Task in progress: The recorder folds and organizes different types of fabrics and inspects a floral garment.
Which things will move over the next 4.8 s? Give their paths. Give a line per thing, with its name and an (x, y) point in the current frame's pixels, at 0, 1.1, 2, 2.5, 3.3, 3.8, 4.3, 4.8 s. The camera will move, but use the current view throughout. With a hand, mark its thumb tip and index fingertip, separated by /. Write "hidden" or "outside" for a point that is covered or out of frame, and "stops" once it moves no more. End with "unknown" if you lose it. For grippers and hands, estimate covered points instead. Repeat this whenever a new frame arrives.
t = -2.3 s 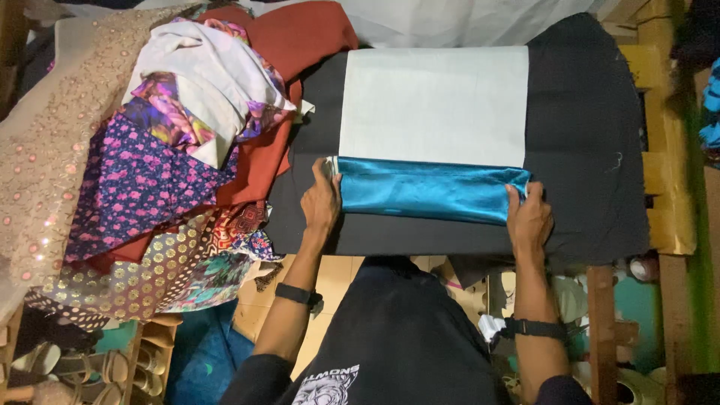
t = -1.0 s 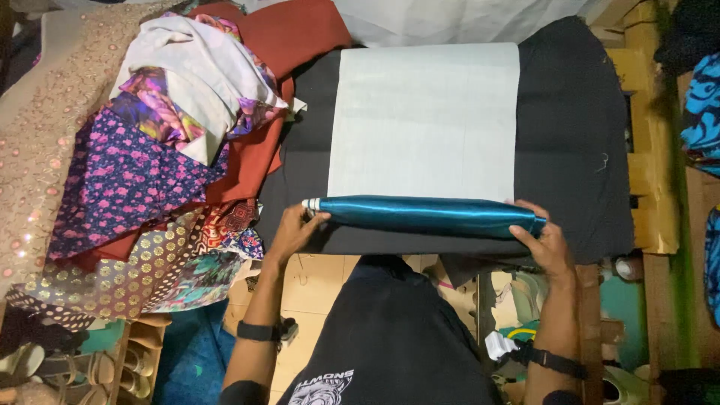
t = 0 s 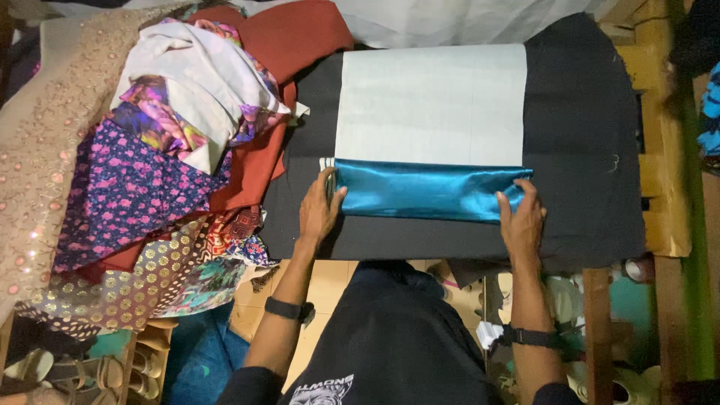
teal satin fabric with white backing: (430, 174) (427, 169) (425, 203) (420, 199) (423, 167) (424, 155) (425, 182) (421, 187)
left hand: (345, 189)/(332, 169) (334, 187)/(336, 166) (333, 206)/(319, 215) (337, 222)/(326, 193) (323, 176)/(310, 166) (336, 168)/(326, 151) (342, 199)/(331, 182) (329, 223)/(331, 194)
right hand: (499, 198)/(522, 182) (525, 205)/(512, 180) (507, 219)/(520, 232) (508, 220)/(510, 205) (505, 195)/(521, 175) (508, 173)/(519, 153) (504, 203)/(509, 184) (507, 232)/(506, 188)

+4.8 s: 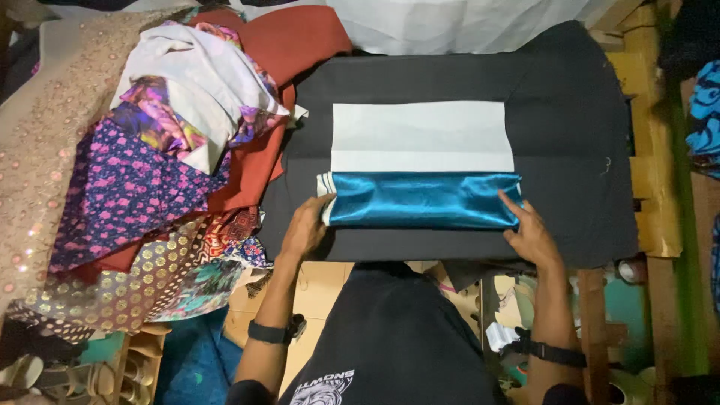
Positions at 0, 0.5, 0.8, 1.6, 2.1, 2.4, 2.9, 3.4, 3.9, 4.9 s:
teal satin fabric with white backing: (422, 186) (430, 210) (427, 204) (426, 203) (431, 172) (427, 187) (423, 184) (421, 198) (409, 185) (448, 203)
left hand: (330, 221)/(333, 192) (332, 217)/(328, 217) (331, 208)/(314, 191) (339, 224)/(328, 196) (338, 158)/(326, 161) (346, 167)/(318, 170) (398, 188)/(402, 153) (370, 218)/(355, 223) (405, 215)/(369, 182) (425, 222)/(427, 207)
right hand: (507, 231)/(506, 188) (516, 231)/(521, 226) (508, 224)/(534, 200) (504, 235)/(513, 205) (509, 164)/(534, 150) (497, 178)/(539, 165) (426, 178)/(429, 153) (418, 187)/(432, 176) (430, 180)/(431, 177) (451, 262)/(464, 231)

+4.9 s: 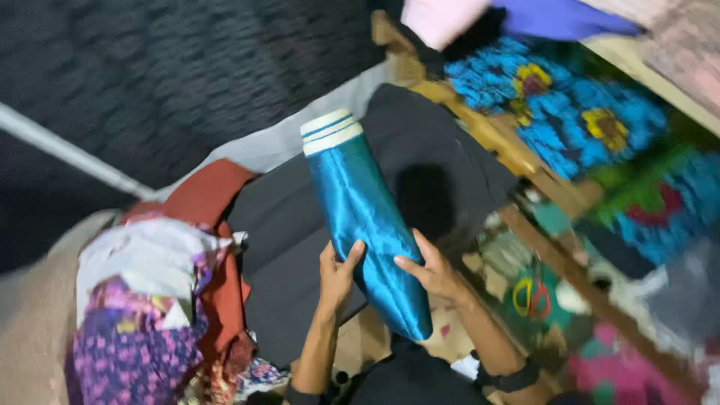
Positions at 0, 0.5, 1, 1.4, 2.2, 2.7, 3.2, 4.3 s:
teal satin fabric with white backing: (366, 219) (522, 276) outside hidden hidden hidden hidden hidden
left hand: (361, 243)/(358, 233) (478, 326)/(468, 265) outside unknown
right hand: (395, 259)/(393, 233) (521, 360)/(540, 330) outside unknown

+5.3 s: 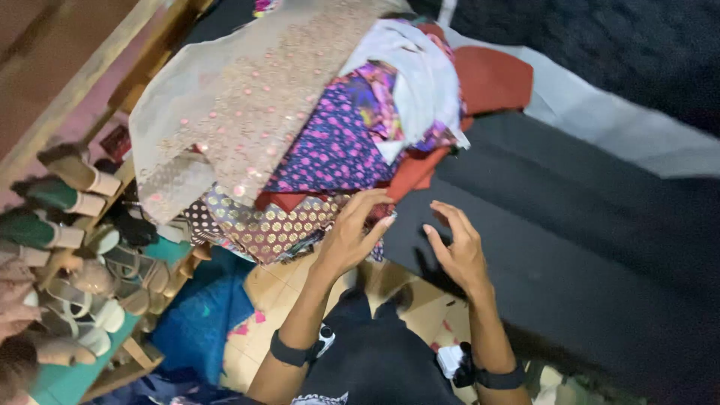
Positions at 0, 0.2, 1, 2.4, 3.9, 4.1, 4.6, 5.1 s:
pink and purple floral garment with white reverse: (405, 88) (405, 88) (417, 112) (494, 221) (540, 235) (554, 235) (525, 233) (535, 215)
left hand: (391, 222)/(388, 202) (382, 194)/(378, 174) (367, 169)/(364, 148) (518, 203)/(529, 184) (559, 211)/(562, 207) (577, 172)/(585, 163) (502, 216)/(506, 199) (549, 223)/(571, 208)
right hand: (430, 226)/(435, 204) (399, 190)/(401, 168) (430, 139)/(433, 136) (680, 345)/(719, 340) (581, 309)/(602, 290) (642, 296)/(693, 278) (595, 308)/(625, 288) (582, 250)/(584, 237)

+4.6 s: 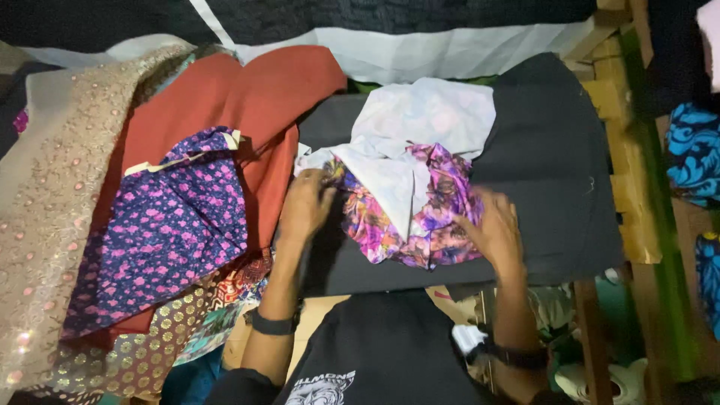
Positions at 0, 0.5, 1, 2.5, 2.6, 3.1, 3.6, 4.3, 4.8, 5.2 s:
pink and purple floral garment with white reverse: (403, 174) (411, 152) (444, 112) (414, 182) (413, 181) (411, 162) (411, 158) (457, 119) (414, 131) (401, 140)
left hand: (331, 191)/(325, 174) (390, 168)/(398, 146) (350, 77)/(355, 51) (395, 180)/(402, 142) (391, 166)/(395, 144) (383, 110)/(380, 75) (372, 167)/(374, 162) (398, 84)/(394, 81) (394, 164)/(393, 128) (326, 190)/(322, 176)
right hand: (451, 229)/(469, 196) (434, 175)/(430, 162) (519, 134)/(524, 121) (414, 175)/(437, 137) (412, 170)/(429, 145) (438, 128)/(456, 93) (421, 172)/(420, 155) (534, 89)/(528, 83) (436, 183)/(458, 117) (467, 147)/(468, 143)

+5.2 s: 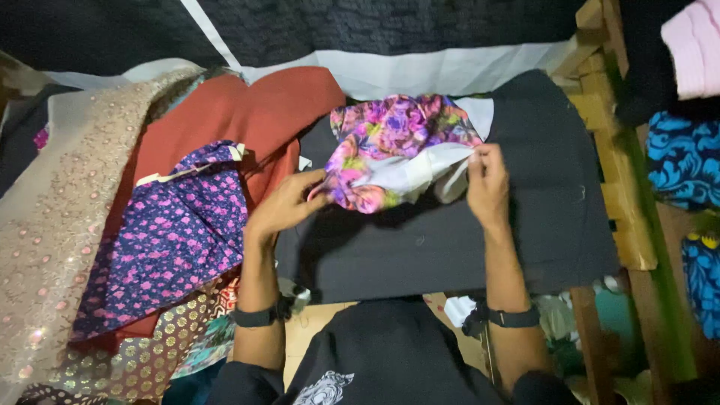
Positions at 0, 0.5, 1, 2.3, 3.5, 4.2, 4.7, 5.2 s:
pink and purple floral garment with white reverse: (403, 152) (409, 186) (411, 191) (404, 169) (426, 215) (423, 243) (412, 239) (415, 238)
left hand: (330, 199)/(326, 185) (392, 209)/(389, 183) (378, 163)/(379, 159) (309, 167)/(307, 155) (333, 291)/(317, 272) (331, 304)/(331, 300) (286, 310)/(283, 304) (304, 318)/(293, 309)
right hand: (467, 160)/(467, 156) (422, 219)/(429, 205) (427, 171)/(431, 131) (514, 174)/(524, 166) (527, 275)/(532, 268) (455, 298)/(463, 270) (500, 289)/(500, 280) (480, 289)/(477, 280)

